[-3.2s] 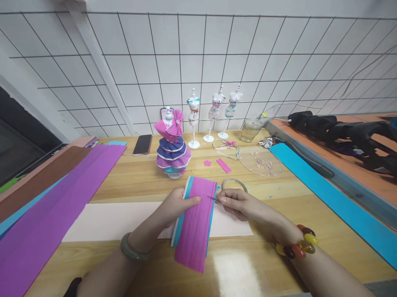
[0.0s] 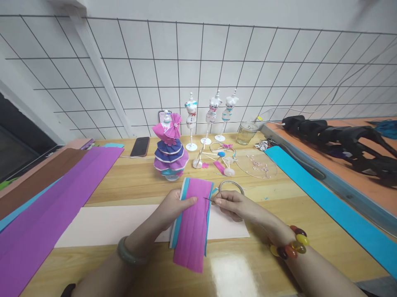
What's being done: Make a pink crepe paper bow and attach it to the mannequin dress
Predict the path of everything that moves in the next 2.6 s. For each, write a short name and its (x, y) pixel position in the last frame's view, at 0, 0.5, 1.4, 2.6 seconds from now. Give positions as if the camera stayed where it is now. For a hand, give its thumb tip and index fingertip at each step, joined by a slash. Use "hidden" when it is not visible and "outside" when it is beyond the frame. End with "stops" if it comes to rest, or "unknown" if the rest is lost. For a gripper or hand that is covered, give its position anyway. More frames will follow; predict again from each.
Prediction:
stack of pink, blue and white crepe paper: (192, 224) (191, 223) (184, 213) (186, 216)
small thread snips: (213, 201) (212, 201) (221, 207) (221, 207)
left hand: (200, 198)/(202, 198) (199, 198)/(201, 197) (191, 191)/(193, 189) (193, 193)/(195, 192)
right hand: (215, 200)/(217, 208) (215, 200)/(217, 207) (220, 180)/(219, 186) (227, 189)/(222, 189)

